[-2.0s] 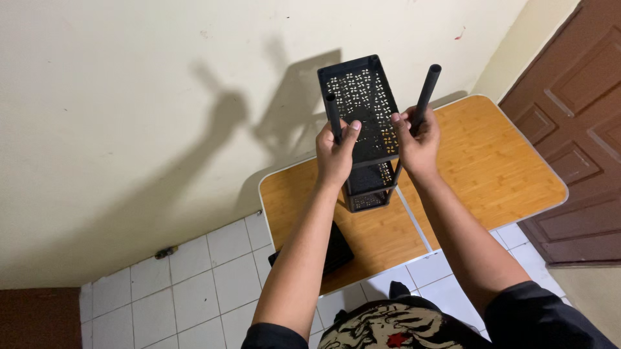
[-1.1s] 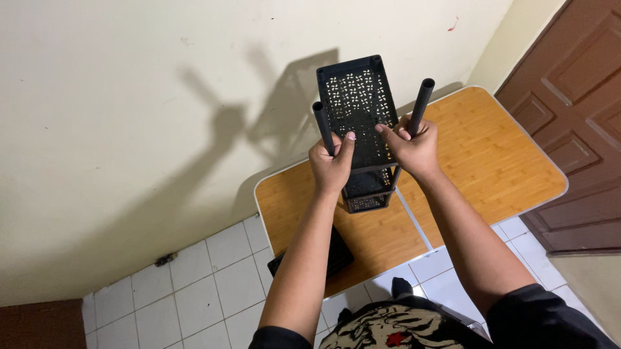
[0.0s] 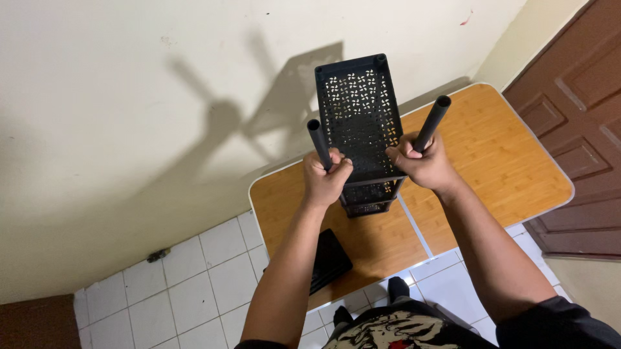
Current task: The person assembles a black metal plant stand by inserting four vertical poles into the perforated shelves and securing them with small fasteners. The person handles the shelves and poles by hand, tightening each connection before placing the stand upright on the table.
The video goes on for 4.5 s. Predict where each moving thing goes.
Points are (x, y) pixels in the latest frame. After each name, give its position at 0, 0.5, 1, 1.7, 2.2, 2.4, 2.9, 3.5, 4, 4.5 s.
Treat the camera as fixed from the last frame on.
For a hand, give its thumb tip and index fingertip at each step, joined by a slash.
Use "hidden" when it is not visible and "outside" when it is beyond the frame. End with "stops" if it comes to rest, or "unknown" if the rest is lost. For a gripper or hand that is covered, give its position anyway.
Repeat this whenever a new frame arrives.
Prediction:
black perforated shelf stand: (362, 134) (361, 141) (366, 146) (370, 153) (366, 149) (365, 147) (362, 145) (366, 144) (369, 143) (379, 145)
black pole: (320, 145) (322, 142) (325, 133) (331, 137) (326, 145) (324, 145) (323, 148) (323, 145) (326, 131) (325, 123)
left hand: (348, 160)/(329, 176) (348, 157)/(331, 174) (353, 148)/(337, 167) (359, 136)/(344, 161) (351, 148)/(337, 173) (350, 152)/(335, 174) (348, 158)/(337, 175) (351, 159)/(340, 172) (352, 145)/(346, 161) (350, 133)/(345, 150)
right hand: (389, 152)/(424, 159) (389, 148)/(421, 159) (413, 126)/(415, 151) (395, 126)/(420, 152) (392, 136)/(416, 161) (394, 138)/(415, 162) (391, 149)/(424, 164) (397, 158)/(423, 155) (395, 138)/(422, 151) (390, 146)/(417, 160)

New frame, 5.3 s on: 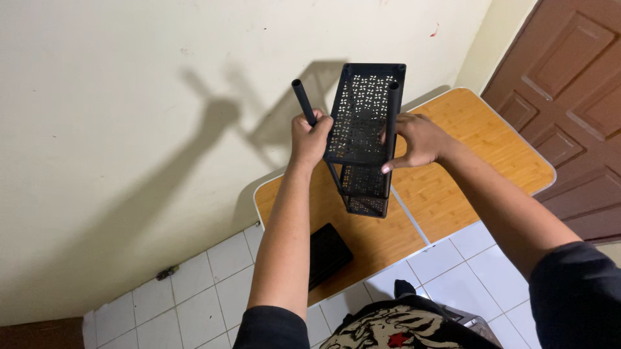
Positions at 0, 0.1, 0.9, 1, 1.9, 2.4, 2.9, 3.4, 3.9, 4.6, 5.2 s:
black perforated shelf stand: (367, 136) (366, 135) (374, 135) (378, 134) (398, 133) (391, 144) (391, 149) (390, 156) (388, 159) (389, 148) (379, 151)
black pole: (308, 110) (308, 108) (308, 101) (308, 97) (315, 84) (310, 82) (315, 74) (324, 67) (336, 55) (366, 37) (370, 33)
black pole: (391, 121) (392, 120) (381, 134) (378, 134) (348, 122) (338, 126) (322, 119) (309, 109) (301, 92) (310, 74) (308, 62)
left hand: (328, 119)/(322, 133) (330, 116)/(322, 132) (331, 106)/(321, 119) (334, 110)/(321, 109) (367, 133)/(360, 133) (363, 130)/(350, 139) (345, 126)/(335, 135) (330, 116)/(322, 124) (322, 101)/(313, 100) (362, 138)/(326, 121) (348, 141)/(323, 120)
right hand: (388, 172)/(388, 143) (386, 172)/(384, 139) (375, 180)/(386, 163) (372, 181)/(385, 167) (366, 172)/(367, 162) (427, 126)/(436, 124) (448, 149)/(429, 128) (440, 168)/(425, 150) (410, 193)/(406, 176) (389, 186)/(388, 173) (425, 144)/(436, 119)

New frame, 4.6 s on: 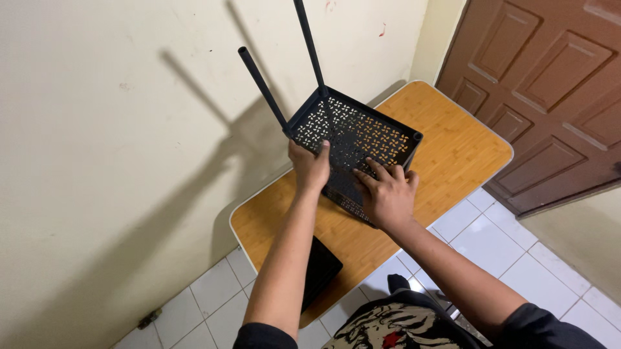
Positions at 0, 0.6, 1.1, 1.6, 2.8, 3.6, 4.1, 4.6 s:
black perforated shelf stand: (353, 148) (345, 153) (344, 154) (353, 152) (349, 152) (338, 149) (339, 150) (329, 145)
black pole: (311, 47) (316, 43) (320, 40) (347, 42) (354, 46) (331, 45) (331, 47) (317, 46)
black pole: (264, 89) (260, 77) (261, 77) (283, 61) (286, 55) (261, 61) (266, 64) (259, 60)
left hand: (326, 143)/(289, 132) (314, 148)/(286, 132) (313, 152)/(288, 133) (320, 144)/(300, 120) (318, 145)/(298, 121) (309, 152)/(287, 128) (305, 146)/(288, 125) (283, 154)/(263, 146)
right hand: (359, 185)/(356, 173) (386, 140)/(393, 114) (399, 145)/(389, 127) (404, 153)/(400, 135) (377, 147)/(378, 134) (365, 136)/(361, 124) (363, 134)/(364, 115) (343, 132)/(354, 106)

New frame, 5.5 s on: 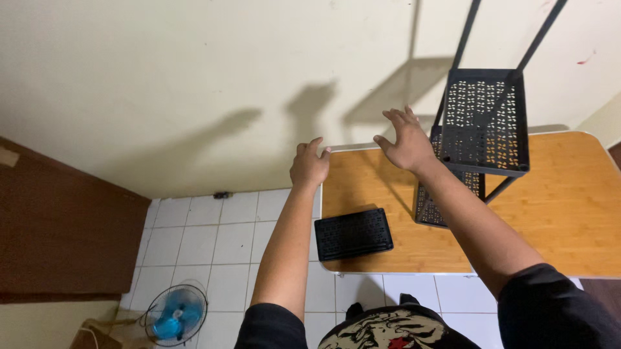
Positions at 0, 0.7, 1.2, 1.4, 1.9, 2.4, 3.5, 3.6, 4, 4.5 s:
black pole: (356, 252) (356, 252) (356, 252) (356, 252) (356, 252) (356, 252) (356, 252) (356, 252) (356, 252) (341, 257)
left hand: (328, 149)/(319, 140) (313, 177)/(302, 162) (308, 179)/(305, 171) (303, 179)/(303, 173) (303, 186)/(305, 184) (314, 204)/(315, 201) (324, 252)/(325, 247) (324, 254)/(325, 249) (325, 258)/(326, 253) (327, 263)/(326, 257)
right hand: (378, 139)/(386, 112) (346, 160)/(350, 137) (345, 163)/(352, 141) (341, 168)/(349, 147) (341, 180)/(349, 161) (343, 193)/(349, 175) (351, 241)/(351, 227) (352, 244)/(351, 230) (351, 250)/(351, 237) (360, 256)/(356, 248)

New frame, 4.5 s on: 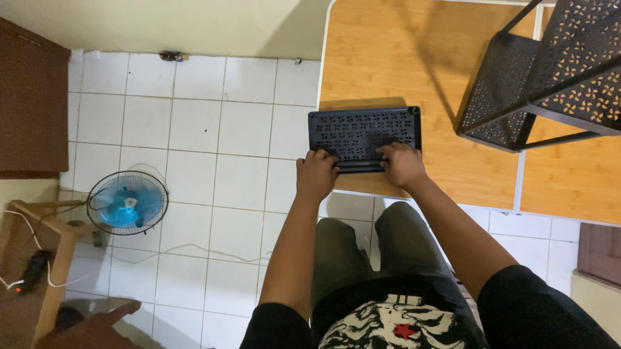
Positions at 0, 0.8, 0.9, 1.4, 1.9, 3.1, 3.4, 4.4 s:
black perforated shelf stand: (553, 76) (553, 76) (553, 76) (553, 76) (553, 76) outside outside outside
black pole: (359, 165) (375, 144) (380, 142) (381, 87) (561, 19) outside hidden hidden
left hand: (337, 170)/(336, 161) (336, 140)/(335, 140) (336, 135)/(333, 137) (314, 47)/(298, 38) (537, 21)/(527, 10) outside outside unknown
right hand: (384, 163)/(379, 151) (409, 136)/(411, 132) (416, 129)/(421, 125) (449, 86)/(451, 70) (587, 88)/(589, 67) outside outside outside

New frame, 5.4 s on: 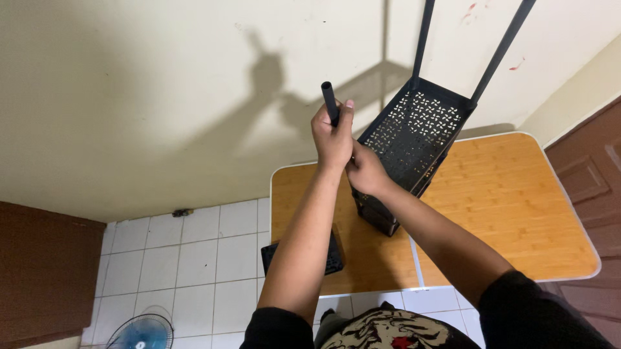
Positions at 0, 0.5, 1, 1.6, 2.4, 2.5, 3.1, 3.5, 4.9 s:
black pole: (501, 51) (498, 52) (492, 63) (506, 46) (508, 45) (507, 46) (509, 45) (514, 46) (504, 59)
black pole: (423, 40) (423, 37) (422, 43) (428, 30) (428, 31) (429, 31) (431, 27) (435, 27) (428, 43)
black pole: (334, 114) (337, 114) (342, 115) (337, 107) (341, 113) (342, 113) (342, 112) (348, 116) (338, 113)
left hand: (350, 103)/(343, 122) (356, 106)/(344, 124) (367, 113)/(347, 132) (336, 104)/(349, 109) (364, 102)/(347, 120) (365, 102)/(346, 121) (366, 105)/(350, 119) (371, 104)/(352, 123) (365, 101)/(343, 126)
right hand: (348, 162)/(338, 139) (346, 163)/(339, 147) (344, 163)/(339, 153) (347, 157)/(342, 151) (352, 154)/(345, 149) (350, 154)/(344, 150) (352, 156)/(347, 151) (355, 158)/(351, 154) (351, 158)/(344, 153)

